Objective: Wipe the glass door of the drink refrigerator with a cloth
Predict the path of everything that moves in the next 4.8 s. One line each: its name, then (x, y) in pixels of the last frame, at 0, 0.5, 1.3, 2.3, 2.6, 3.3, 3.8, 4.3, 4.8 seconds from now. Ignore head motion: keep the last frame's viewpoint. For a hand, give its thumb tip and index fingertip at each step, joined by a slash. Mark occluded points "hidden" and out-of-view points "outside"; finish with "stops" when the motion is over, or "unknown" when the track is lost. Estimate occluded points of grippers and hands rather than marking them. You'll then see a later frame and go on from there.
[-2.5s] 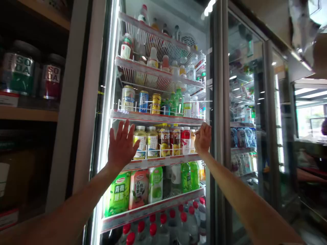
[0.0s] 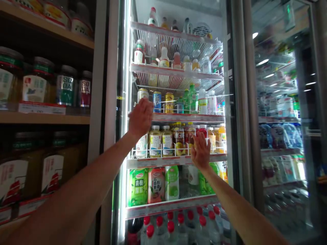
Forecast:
small pale cloth: (142, 112) (146, 118) (147, 132) (148, 143) (156, 159) (160, 159) (158, 166) (143, 144) (154, 158)
left hand: (156, 121)/(160, 111) (158, 126)/(162, 115) (153, 142)/(161, 132) (152, 153)/(161, 145) (156, 161)/(167, 155) (159, 164)/(169, 157) (157, 168)/(167, 160) (151, 161)/(158, 150) (153, 164)/(163, 155)

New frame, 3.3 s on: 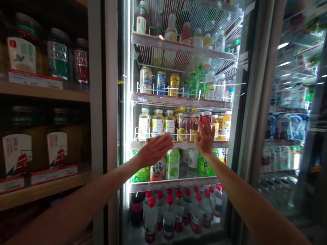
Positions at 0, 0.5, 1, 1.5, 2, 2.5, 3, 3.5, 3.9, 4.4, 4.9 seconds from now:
small pale cloth: (162, 142) (160, 148) (145, 126) (156, 140) (162, 144) (153, 123) (172, 141) (175, 150) (177, 144) (180, 133) (233, 128)
left hand: (161, 146)/(172, 139) (160, 150)/(170, 143) (154, 143)/(161, 133) (156, 146)/(166, 138) (161, 147)/(171, 138) (162, 138)/(169, 127) (172, 146)/(182, 139) (177, 153)/(188, 147) (183, 149)/(192, 141) (165, 137)/(166, 122) unknown
right hand: (197, 132)/(198, 120) (197, 133)/(198, 120) (197, 133)/(198, 121) (197, 137)/(199, 124) (196, 143)/(198, 132) (196, 145)/(199, 133) (196, 149)/(199, 138) (203, 154)/(206, 143) (204, 159)/(205, 147) (174, 140)/(175, 128) (223, 127)/(229, 117)

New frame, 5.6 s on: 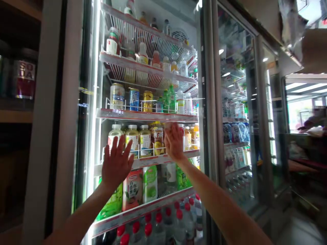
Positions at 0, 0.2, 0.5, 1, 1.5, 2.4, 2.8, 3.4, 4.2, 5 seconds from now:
small pale cloth: (171, 132) (177, 134) (180, 144) (184, 155) (190, 164) (198, 173) (184, 178) (195, 183) (177, 196) (143, 199)
left hand: (132, 154)/(132, 141) (132, 155)/(133, 141) (133, 155)/(133, 140) (133, 174)/(133, 160) (134, 178)/(134, 163) (135, 194)/(133, 180) (136, 202)/(134, 188) (135, 207)/(134, 193) (130, 228)/(133, 210) unknown
right hand: (168, 139)/(166, 129) (175, 140)/(173, 131) (176, 153)/(176, 141) (178, 165)/(180, 153) (182, 171)/(184, 159) (189, 179)/(190, 167) (179, 188)/(177, 176) (187, 192)/(188, 180) (176, 208)/(172, 195) (151, 204)/(141, 193)

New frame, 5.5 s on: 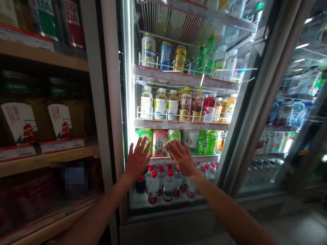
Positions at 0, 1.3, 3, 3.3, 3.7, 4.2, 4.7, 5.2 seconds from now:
small pale cloth: (172, 148) (154, 113) (233, 112) (220, 112) (214, 110) (216, 102) (211, 96) (200, 98)
left hand: (149, 153)/(151, 141) (133, 139)/(129, 124) (164, 126)/(166, 113) (165, 127)/(166, 113) (164, 127)/(166, 113) (156, 118)/(156, 102) (148, 109)/(146, 93) (148, 109)/(146, 92)
right hand: (172, 151)/(165, 143) (155, 125)/(147, 115) (217, 120)/(220, 107) (211, 120)/(212, 108) (205, 119)/(207, 107) (202, 112)/(205, 98) (200, 104)/(203, 90) unknown

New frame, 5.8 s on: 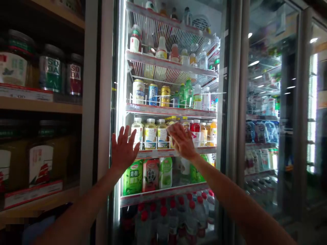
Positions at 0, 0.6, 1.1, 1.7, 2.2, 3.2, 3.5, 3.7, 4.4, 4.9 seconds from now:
small pale cloth: (174, 131) (161, 111) (123, 126) (172, 119) (190, 120) (192, 139) (191, 144) (216, 141) (192, 153) (200, 149)
right hand: (175, 138)/(169, 128) (158, 126)/(153, 112) (129, 136)/(116, 127) (167, 131)/(161, 120) (182, 128)/(181, 118) (193, 147)/(188, 138) (195, 150)/(190, 140) (205, 147)/(205, 137) (190, 161)/(185, 151) (190, 158)/(189, 147)

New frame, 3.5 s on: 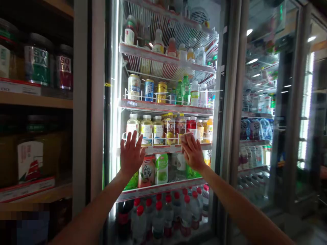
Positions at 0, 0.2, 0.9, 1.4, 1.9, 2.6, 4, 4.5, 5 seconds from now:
small pale cloth: (187, 141) (212, 138) (188, 149) (196, 146) (202, 152) (205, 153) (125, 151) (136, 172) (180, 156)
left hand: (145, 148)/(143, 135) (145, 150)/(144, 137) (144, 159)/(144, 145) (143, 163)/(144, 151) (143, 165)/(143, 151) unknown
right hand: (191, 147)/(187, 137) (201, 143)/(202, 134) (186, 158)/(182, 148) (186, 155)/(186, 143) (194, 160)/(195, 148) (194, 159)/(194, 148) (132, 164)/(120, 154) (145, 171)/(132, 164) (179, 166)/(173, 155)

